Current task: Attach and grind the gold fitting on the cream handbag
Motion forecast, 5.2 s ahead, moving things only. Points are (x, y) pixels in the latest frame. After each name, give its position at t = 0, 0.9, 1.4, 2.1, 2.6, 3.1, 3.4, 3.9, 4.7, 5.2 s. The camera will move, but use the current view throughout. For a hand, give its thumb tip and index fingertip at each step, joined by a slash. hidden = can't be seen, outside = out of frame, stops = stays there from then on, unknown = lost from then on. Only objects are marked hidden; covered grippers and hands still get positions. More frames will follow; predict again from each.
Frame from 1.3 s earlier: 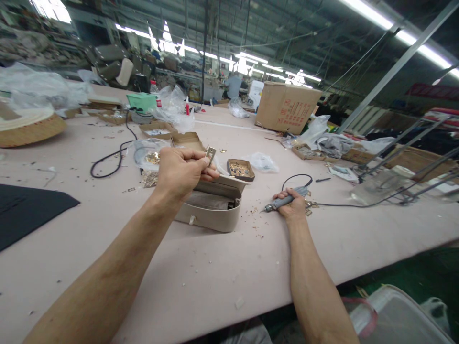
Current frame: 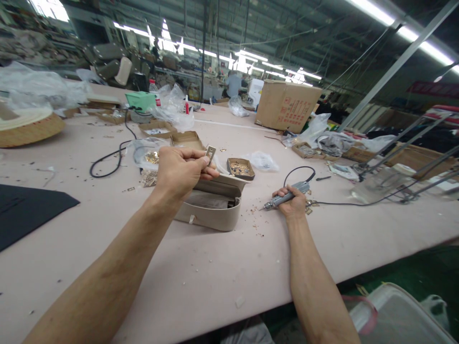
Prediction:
gray electric rotary tool: (287, 197) (292, 193) (300, 164) (287, 133) (285, 131) (283, 130) (281, 129) (271, 127) (333, 141) (297, 191)
cream handbag: (209, 204) (209, 204) (207, 208) (203, 207) (203, 209) (203, 208) (203, 209) (200, 209) (201, 206) (211, 202)
left hand: (214, 159)/(212, 158) (211, 159)/(211, 157) (207, 158)/(210, 160) (211, 168)/(217, 171) (212, 169)/(218, 172) (212, 168)/(218, 171) (212, 169)/(218, 172) (212, 169)/(218, 173) (208, 162)/(213, 165) (215, 161)/(216, 162)
right hand: (287, 188)/(291, 191) (292, 185)/(296, 189) (302, 156)/(307, 159) (281, 121)/(285, 129) (275, 117)/(279, 127) (271, 116)/(275, 127) (269, 113)/(273, 125) (238, 117)/(251, 130) (337, 125)/(336, 132) (298, 181)/(301, 186)

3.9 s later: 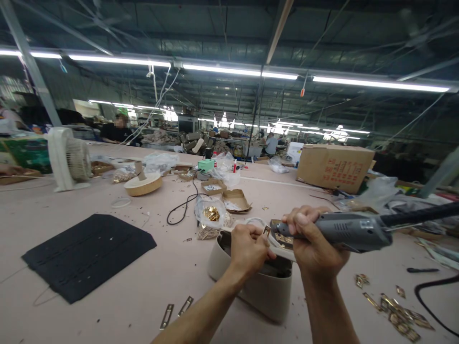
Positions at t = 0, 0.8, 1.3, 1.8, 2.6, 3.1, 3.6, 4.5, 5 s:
gray electric rotary tool: (328, 229) (404, 240) (375, 286) (357, 290) (361, 290) (363, 290) stops
cream handbag: (253, 282) (254, 277) (265, 276) stops
left hand: (266, 240)/(273, 246) (262, 231)/(267, 235) (269, 232)/(269, 232) (271, 233)/(270, 232) stops
right hand: (298, 217)/(310, 226) (403, 224)/(405, 231) (373, 270)/(380, 278) (353, 275)/(361, 281) (356, 275)/(365, 282) (359, 276)/(366, 282) stops

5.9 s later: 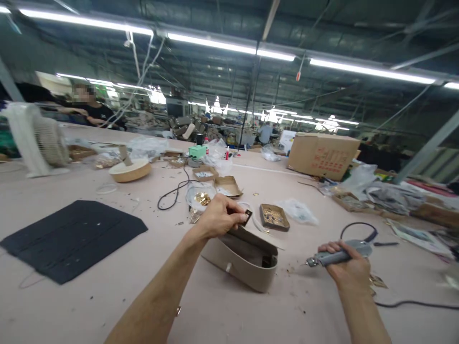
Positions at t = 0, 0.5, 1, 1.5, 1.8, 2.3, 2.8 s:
gray electric rotary tool: (341, 255) (330, 211) (308, 206) (305, 206) (301, 209) (290, 221) (333, 219)
right hand: (339, 243)/(346, 250) (334, 200)/(342, 206) (299, 196)/(303, 201) (295, 197)/(298, 202) (283, 201)/(290, 207) (266, 224)/(274, 230) (330, 216)/(336, 226)

